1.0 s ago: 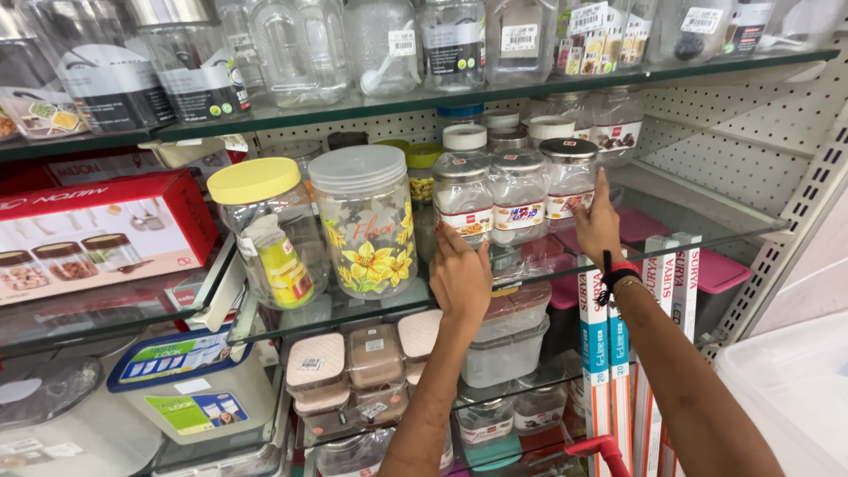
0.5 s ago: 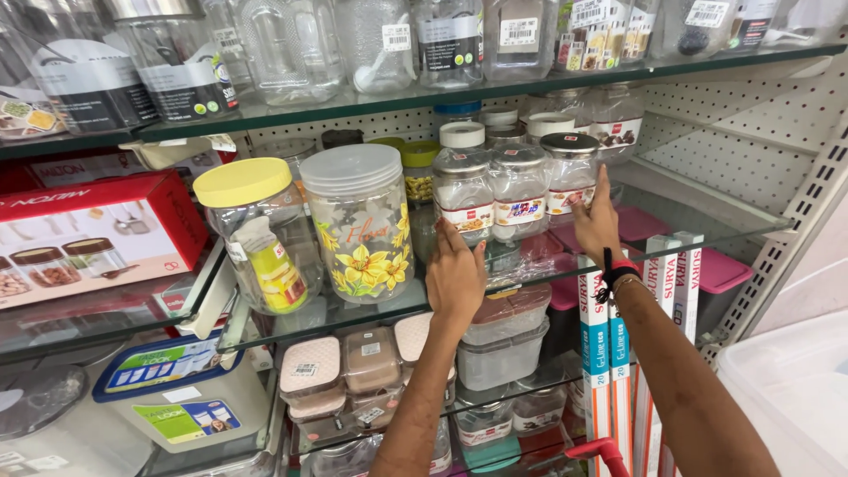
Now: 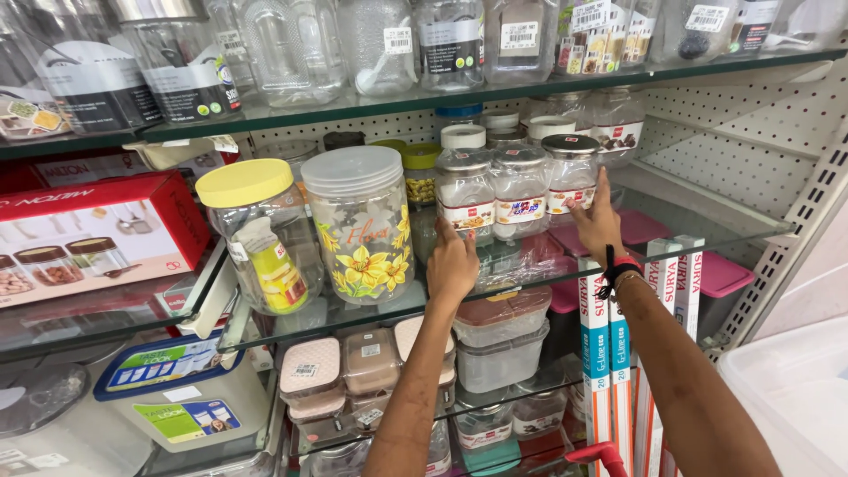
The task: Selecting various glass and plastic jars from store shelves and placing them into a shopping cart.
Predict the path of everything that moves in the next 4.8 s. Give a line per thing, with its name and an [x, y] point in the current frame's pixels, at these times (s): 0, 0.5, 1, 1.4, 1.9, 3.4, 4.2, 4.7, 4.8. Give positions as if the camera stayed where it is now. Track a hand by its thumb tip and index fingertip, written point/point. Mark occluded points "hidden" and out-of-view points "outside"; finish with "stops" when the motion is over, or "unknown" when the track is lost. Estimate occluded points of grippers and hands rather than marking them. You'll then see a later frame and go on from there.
left hand: [470, 235]/[436, 217] [487, 243]/[445, 219] outside/[498, 430] outside outside outside [376, 462]/[356, 459] outside outside
right hand: [569, 202]/[608, 168] [562, 217]/[612, 181] [529, 356]/[540, 342] outside/[453, 463] outside outside outside outside outside

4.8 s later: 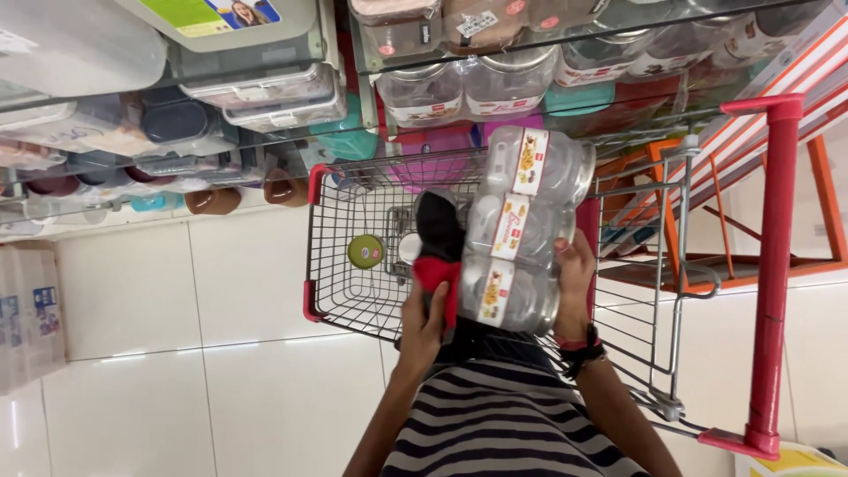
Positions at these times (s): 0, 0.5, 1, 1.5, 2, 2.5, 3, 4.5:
wrapped pack of clear jars with shiny silver lids: [525, 229] [515, 248] [484, 261] [487, 267] [481, 267] [473, 271] [490, 279] [521, 257]
black and red cloth: [437, 258] [437, 202] [437, 201] [452, 212] [440, 207] [423, 206] [413, 221] [446, 238]
left hand: [444, 289]/[440, 273] [479, 248]/[463, 234] [461, 211]/[437, 189] [472, 229]/[439, 198] [483, 236]/[438, 202] [409, 232]/[429, 239] [419, 235]/[413, 223] [461, 267]/[453, 254]
right hand: [558, 242]/[557, 237] [501, 283]/[543, 231] [469, 302]/[517, 253] [475, 308]/[513, 260] [473, 311]/[507, 260] [472, 301]/[513, 254] [534, 265]/[509, 265] [542, 260]/[549, 235]

